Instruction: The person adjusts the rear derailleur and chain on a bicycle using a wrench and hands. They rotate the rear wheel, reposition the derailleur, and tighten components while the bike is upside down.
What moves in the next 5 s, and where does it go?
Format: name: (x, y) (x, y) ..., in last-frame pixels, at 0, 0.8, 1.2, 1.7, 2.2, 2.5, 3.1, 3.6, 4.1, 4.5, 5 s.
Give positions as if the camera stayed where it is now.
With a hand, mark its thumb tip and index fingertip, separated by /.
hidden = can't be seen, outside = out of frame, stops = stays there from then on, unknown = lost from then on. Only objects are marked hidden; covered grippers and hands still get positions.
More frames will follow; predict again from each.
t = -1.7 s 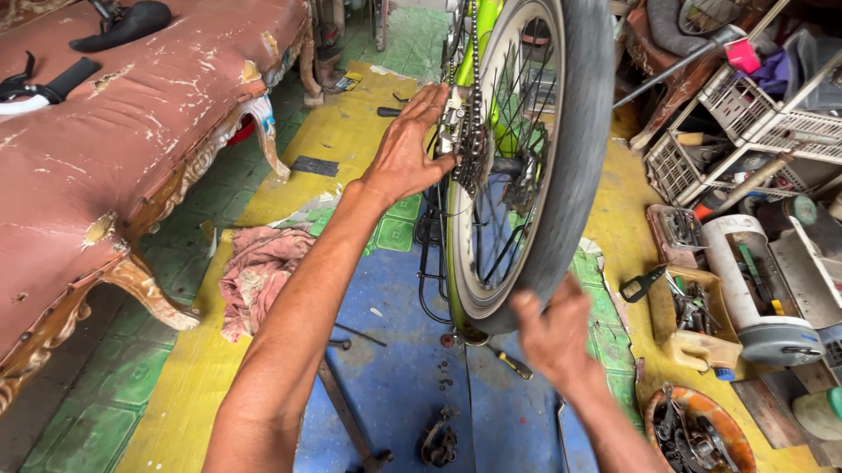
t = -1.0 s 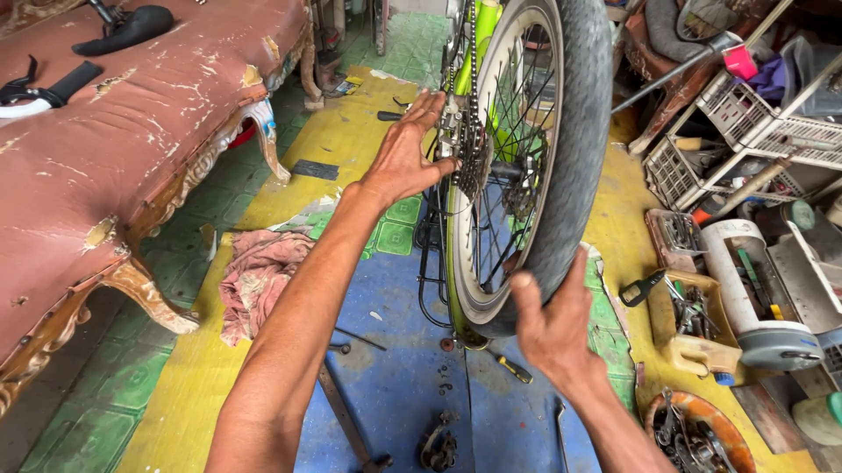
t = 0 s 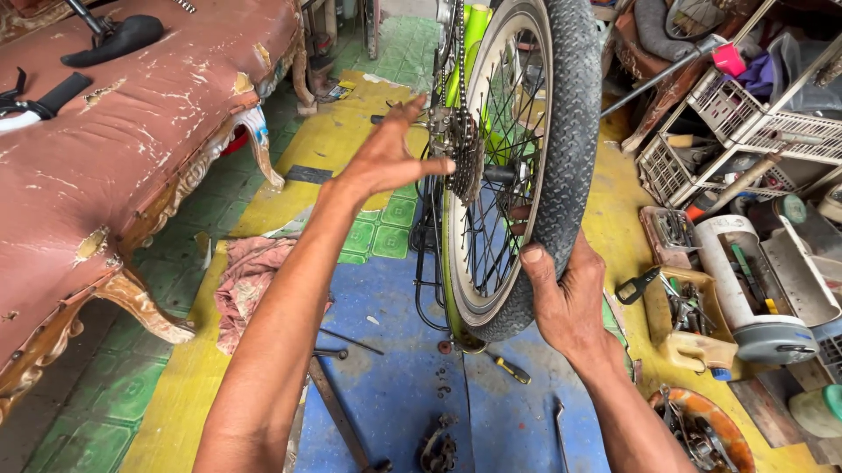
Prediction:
rear derailleur: (442, 129) (453, 118) (455, 108) (460, 113) (465, 120) (465, 125) (471, 123) (468, 123) (457, 124) (455, 129) (464, 127)
bicycle chain: (463, 84) (462, 73) (468, 68) (470, 65) (478, 85) (478, 93) (480, 88) (471, 73) (472, 106) (467, 112) (476, 101)
left hand: (450, 171)/(418, 95) (461, 96)/(459, 102) (460, 85)/(469, 75) (476, 129)/(467, 79) (485, 133)/(477, 90) (492, 138)/(474, 90) (494, 133)/(476, 91) (494, 136)/(468, 87) (482, 136)/(450, 93) (477, 133)/(459, 101) (481, 142)/(466, 99)
right hand: (525, 249)/(524, 218) (532, 231)/(523, 218) (567, 65)/(544, 123) (535, 6)/outside (501, 103)/(460, 80) (497, 86)/(452, 56) (475, 85)/(475, 68) (480, 36)/(478, 21) (471, 48)/(473, 24) (479, 96)/(480, 79) (464, 72)/(473, 80)

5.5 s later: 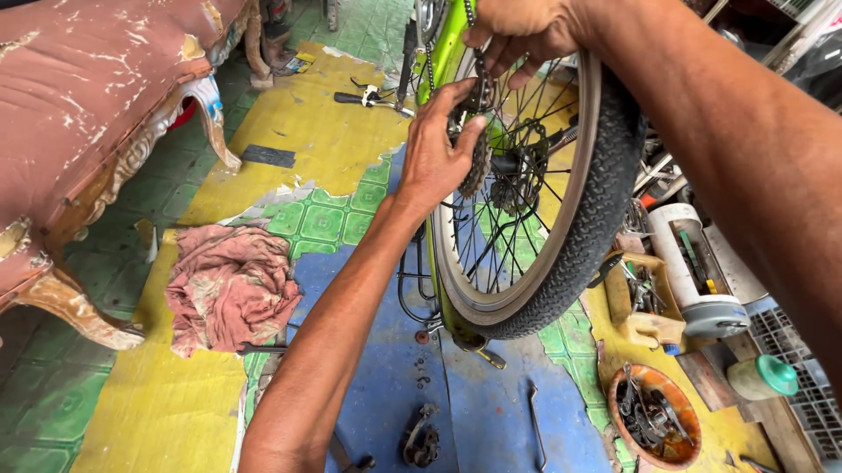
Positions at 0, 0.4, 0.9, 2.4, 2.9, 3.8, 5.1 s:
rear derailleur: (470, 110) (473, 101) (475, 82) (480, 71) (482, 72) (478, 84) (477, 91)
bicycle chain: (480, 68) (485, 58) (483, 33) outside outside (465, 2) (462, 13)
left hand: (479, 121)/(471, 81) (507, 104)/(474, 60) (483, 77)/(460, 54) (498, 85)/(468, 51) (496, 83)/(468, 47) (493, 86)/(471, 53) (497, 86)/(473, 52)
right hand: (465, 45)/(466, 50) (475, 31)/(477, 36) outside/(485, 1) (481, 7)/outside (482, 43)/outside (499, 67)/(487, 41) (515, 65)/(491, 46)

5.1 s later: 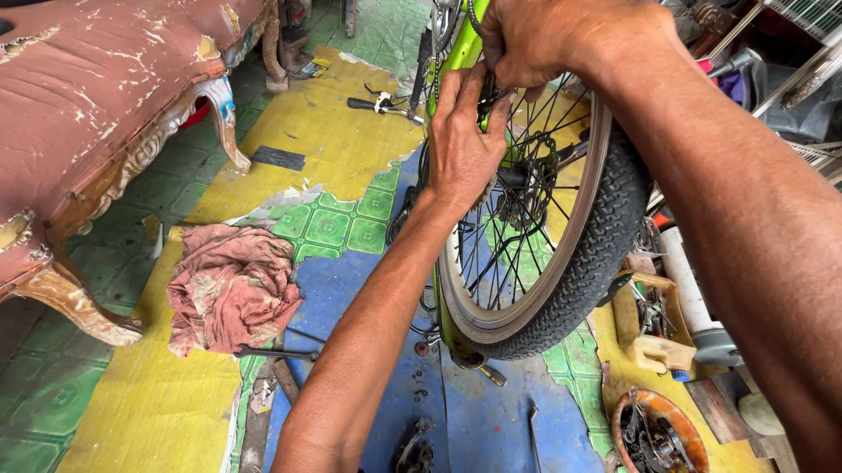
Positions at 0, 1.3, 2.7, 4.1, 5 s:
rear derailleur: (487, 102) (487, 102) (475, 105) (453, 138) (458, 137)
bicycle chain: (474, 24) (472, 27) (479, 5) (463, 134) (471, 144)
left hand: (507, 98)/(485, 63) (500, 102)/(486, 61) (469, 109)/(479, 74) (470, 163)/(458, 133) (483, 178)/(468, 130)
right hand: (526, 78)/(503, 57) (512, 77)/(515, 48) (518, 83)/(494, 80) (462, 115)/(456, 51) (495, 126)/(477, 81)

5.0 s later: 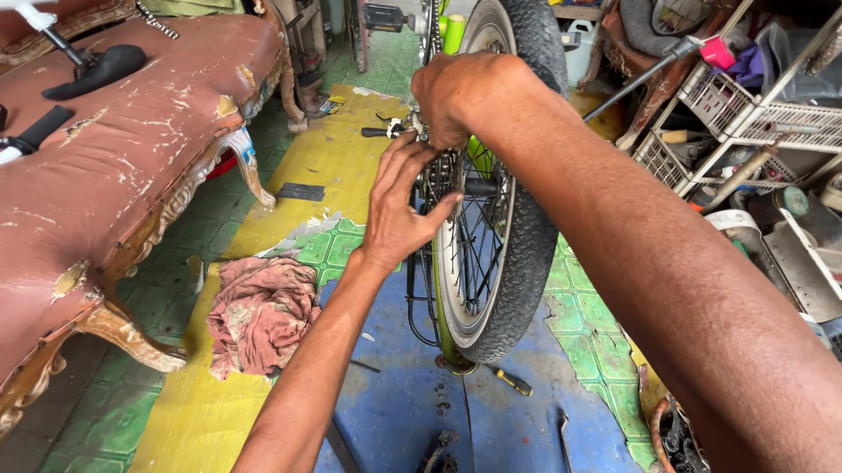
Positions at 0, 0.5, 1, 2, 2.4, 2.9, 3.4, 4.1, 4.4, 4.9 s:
rear derailleur: (429, 160) (436, 156) (443, 157) (451, 99) (450, 101) (450, 104) (447, 112) stops
bicycle chain: (443, 164) (449, 155) (431, 43) (421, 21) (423, 28) (433, 31) (430, 37) (426, 40) (433, 51) (431, 54)
left hand: (457, 194)/(435, 153) (463, 187)/(437, 149) (466, 182)/(445, 146) (465, 101)/(441, 78) (467, 102)/(442, 79) (466, 103)/(444, 86) (464, 108)/(442, 94) stops
right hand: (461, 146)/(443, 107) (448, 120)/(454, 104) (442, 139)/(447, 108) (440, 18)/(441, 11) (448, 50)/(442, 42) (447, 79)/(470, 28) (439, 98)/(467, 53) (449, 98)/(454, 22) (468, 83)/(462, 60) (439, 83)/(475, 54)

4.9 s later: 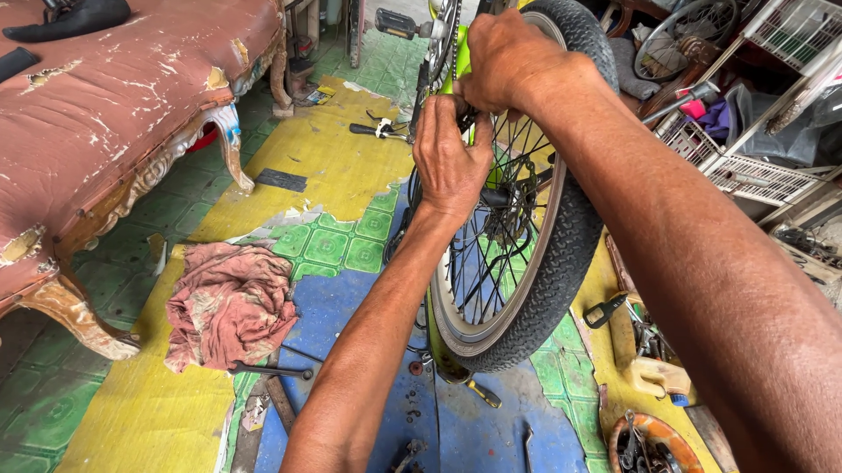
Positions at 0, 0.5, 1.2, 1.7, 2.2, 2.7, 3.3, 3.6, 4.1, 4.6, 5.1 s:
rear derailleur: (466, 118) (457, 134) (458, 139) (455, 157) (452, 164) (446, 164) (438, 145) stops
bicycle chain: (457, 59) (460, 49) (463, 48) (460, 42) (461, 41) (465, 151) (466, 134) stops
left hand: (483, 114)/(463, 107) (474, 133)/(447, 118) (465, 145)/(460, 120) (478, 164)/(463, 136) (474, 175)/(463, 142) (466, 181)/(443, 157) (462, 181)/(445, 181) (457, 182)/(443, 188) (457, 182)/(443, 186) (462, 177)/(434, 165) (448, 178)/(442, 161)
right hand: (462, 89)/(499, 66) (471, 91)/(490, 79) (476, 101)/(488, 79) (467, 133)/(473, 135) (463, 146)/(478, 145) (463, 134)/(476, 119) (456, 74)/(473, 40) (445, 75)/(461, 44) (447, 70)/(465, 45) (441, 62)/(459, 49) (433, 54)/(455, 37)

